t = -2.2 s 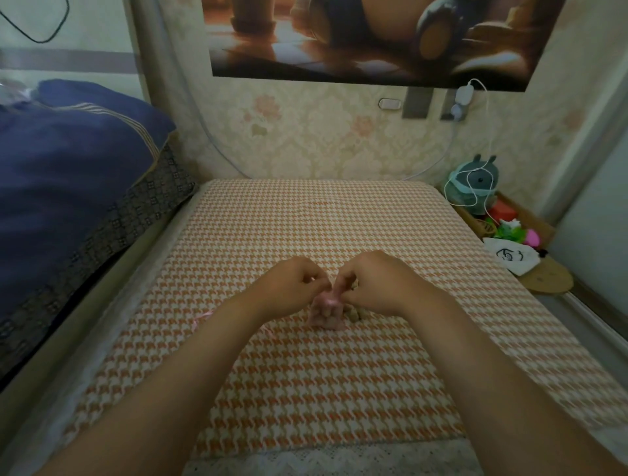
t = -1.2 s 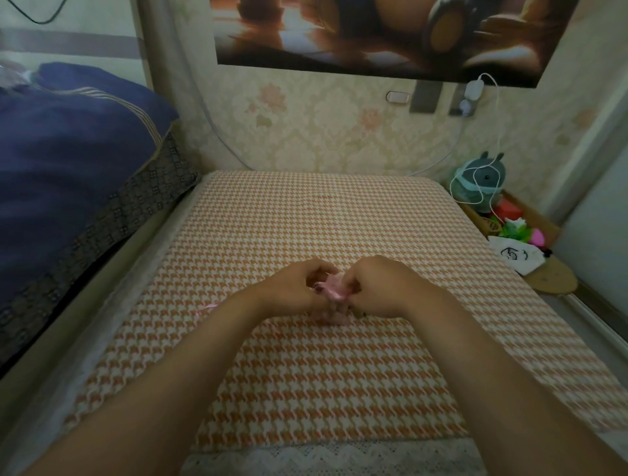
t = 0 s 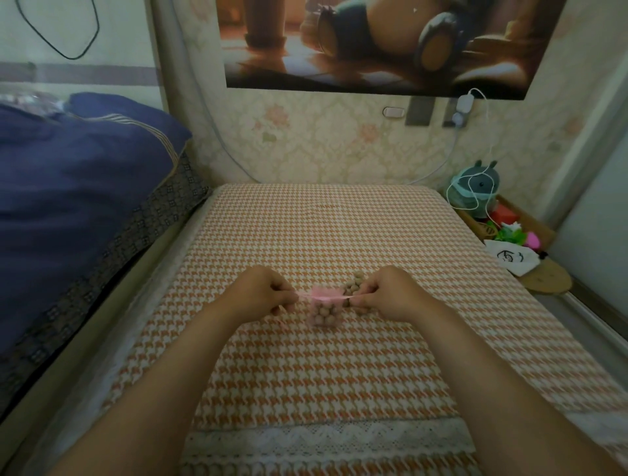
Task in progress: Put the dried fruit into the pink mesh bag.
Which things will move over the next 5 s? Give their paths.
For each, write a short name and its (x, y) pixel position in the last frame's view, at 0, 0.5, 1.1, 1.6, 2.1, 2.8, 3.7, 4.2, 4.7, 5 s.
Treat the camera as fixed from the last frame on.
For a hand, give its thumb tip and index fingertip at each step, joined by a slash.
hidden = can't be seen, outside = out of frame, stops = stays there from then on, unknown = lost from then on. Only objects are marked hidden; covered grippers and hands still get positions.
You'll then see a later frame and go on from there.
pink mesh drawstring bag: (325, 309) (308, 323) (304, 340) (309, 350) (309, 348) (302, 342) (297, 325) (301, 331) stops
left hand: (296, 295)/(292, 307) (266, 308)/(265, 325) (291, 311)/(303, 328) (312, 312)/(306, 334) (319, 310)/(321, 330) (299, 300)/(306, 317) (290, 308)/(288, 304) (296, 310)/(302, 296) (307, 306)/(309, 305) (305, 309)/(310, 310)
right hand: (352, 300)/(359, 310) (356, 313)/(359, 324) (356, 326)/(358, 335) (348, 321)/(356, 330) (324, 304)/(321, 309) (305, 322)/(307, 328) (307, 309)/(314, 324) (303, 309)/(305, 318) (301, 312)/(300, 307) (302, 304)/(301, 302)

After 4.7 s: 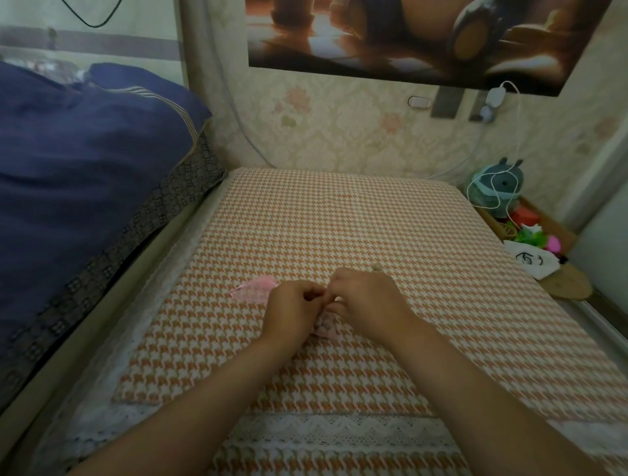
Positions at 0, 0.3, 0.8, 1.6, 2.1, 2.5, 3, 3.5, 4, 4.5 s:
pink mesh drawstring bag: (326, 324) (323, 324) (329, 321) (318, 336) (320, 333) stops
left hand: (327, 295)/(329, 295) (326, 299)/(331, 300) (318, 295)/(324, 282) (310, 300)/(313, 315) (315, 302)/(318, 316) (318, 306)/(322, 316) (328, 311)/(322, 299) (314, 310)/(308, 313) (302, 309)/(300, 315) (333, 333)/(321, 305)
right hand: (323, 301)/(321, 296) (323, 293)/(321, 291) (322, 294)/(319, 294) (319, 303)/(315, 304) (320, 300)/(313, 298) (322, 300)/(320, 304) (322, 300)/(325, 317) (340, 302)/(337, 307) (341, 316)/(341, 312) (327, 317)/(340, 334)

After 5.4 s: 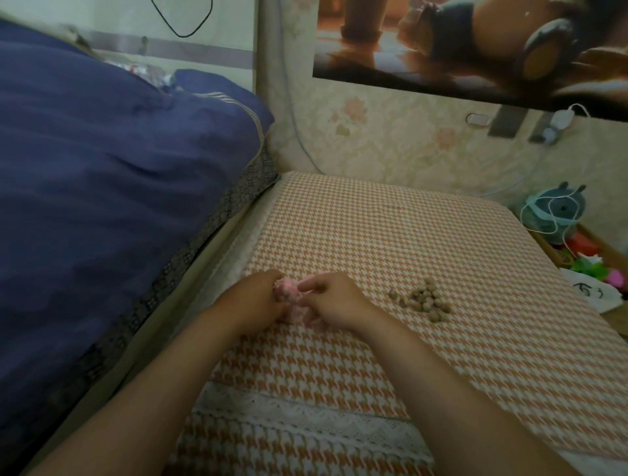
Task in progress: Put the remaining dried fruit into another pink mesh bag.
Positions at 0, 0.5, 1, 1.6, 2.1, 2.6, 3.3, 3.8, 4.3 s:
pink mesh drawstring bag: (286, 292) hidden hidden (299, 297) stops
pink mesh drawstring bag: (297, 312) (320, 280) (334, 286) (388, 302) (405, 305) (396, 301) (388, 320) (406, 336) (397, 336)
left hand: (292, 301)/(283, 278) (319, 282)/(311, 267) (329, 278)/(335, 257) (389, 287)/(394, 277) (419, 281)/(412, 286) (396, 279)/(393, 293) (393, 282)/(405, 295) (410, 309)/(408, 314) (405, 319)/(396, 312)
right hand: (303, 298)/(296, 293) (320, 277)/(332, 263) (342, 280)/(338, 263) (408, 291)/(404, 299) (420, 288)/(416, 294) (408, 294)/(406, 290) (415, 313)/(406, 309) (413, 313)/(420, 313) (415, 326)/(419, 321)

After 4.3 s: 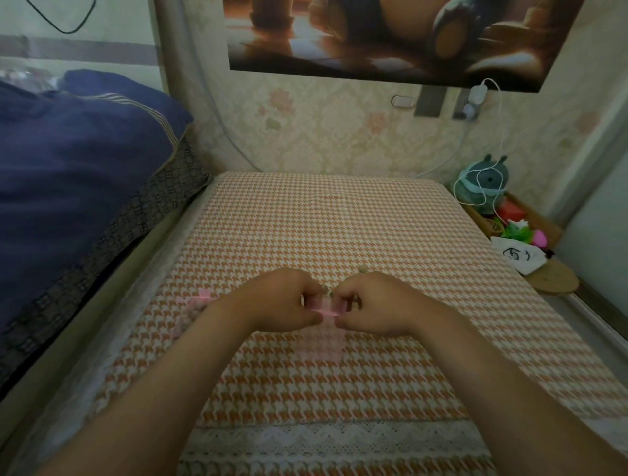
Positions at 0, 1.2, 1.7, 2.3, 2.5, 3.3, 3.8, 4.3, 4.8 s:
pink mesh drawstring bag: (322, 334) (295, 305) (314, 306) (317, 310) (320, 310) (324, 308) (327, 306) (328, 294) (329, 301)
left hand: (322, 316)/(313, 310) (288, 287)/(297, 278) (308, 282)/(313, 278) (316, 277)/(313, 289) (314, 280)/(314, 287) (320, 287)/(329, 280) (326, 292)/(333, 287) (323, 284)/(328, 268) (326, 288)/(332, 276)
right hand: (332, 322)/(337, 315) (321, 285)/(313, 278) (304, 276)/(306, 270) (333, 293)/(320, 297) (354, 274)/(334, 271) (338, 264)/(336, 257) (323, 280)/(322, 281) (367, 283)/(356, 283) (360, 297)/(358, 298)

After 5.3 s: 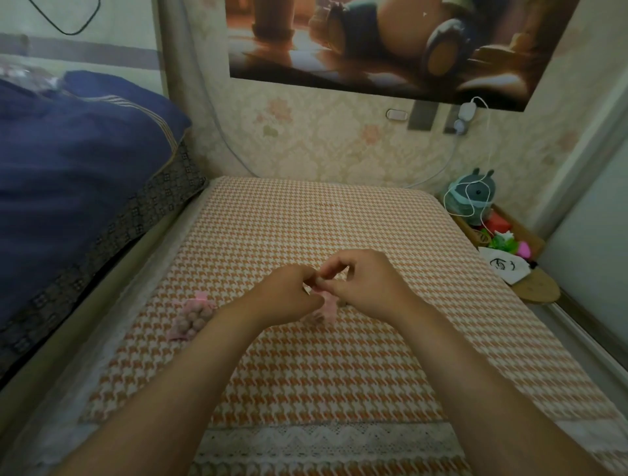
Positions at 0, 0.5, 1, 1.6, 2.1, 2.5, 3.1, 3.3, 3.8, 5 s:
pink mesh drawstring bag: (324, 308) (323, 309) (360, 310) (360, 307) (361, 307) (358, 304) (358, 303) (359, 302) (364, 306) (333, 302)
round tan dried fruit: hidden hidden hidden hidden hidden (330, 281) (350, 265) (359, 258) hidden hidden
left hand: (320, 295)/(324, 287) (326, 297)/(334, 286) (329, 278)/(340, 279) (350, 283)/(348, 277) (369, 286)/(367, 280) (321, 267)/(330, 259) (332, 277)/(338, 273) (360, 262)/(363, 256) (372, 288)/(374, 283) (325, 279)/(333, 279)
right hand: (317, 280)/(320, 276) (327, 287)/(322, 290) (376, 290)/(366, 295) (374, 286)/(363, 287) (373, 284)/(360, 284) (372, 282)/(361, 284) (373, 279)/(358, 279) (373, 282)/(361, 280) (378, 284)/(364, 281) (357, 269)/(355, 264)

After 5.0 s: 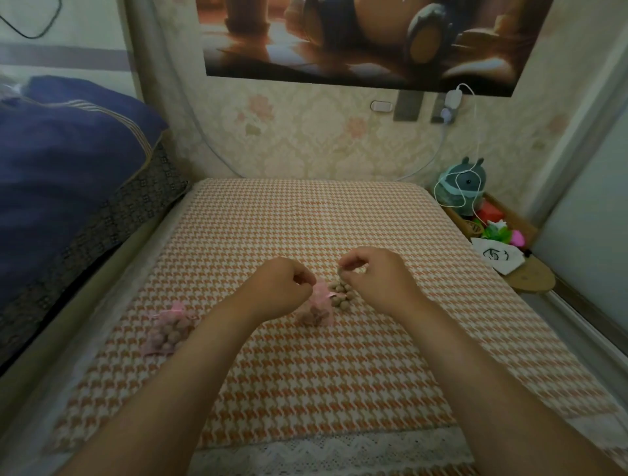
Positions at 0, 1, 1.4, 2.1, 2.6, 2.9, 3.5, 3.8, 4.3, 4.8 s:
pink mesh drawstring bag: (316, 306) (312, 306) (313, 306) (313, 308) (310, 305) (309, 304) (310, 306) (308, 309) (310, 307) (349, 303)
left hand: (307, 282)/(315, 281) (314, 278)/(311, 291) (306, 284)/(316, 283) (306, 286)/(320, 280) (301, 280)/(311, 277) (308, 281)/(311, 277) (312, 285)/(316, 276) (309, 287)/(317, 280) (310, 285)/(323, 277) (319, 279)/(331, 275)
right hand: (340, 270)/(338, 265) (342, 300)/(339, 298) (338, 296)/(338, 295) (314, 278)/(309, 275) (336, 294)/(330, 291) (331, 295)/(329, 294) (322, 263)/(323, 257) (306, 279)/(305, 275) (322, 283)/(313, 287) (364, 280)/(351, 284)

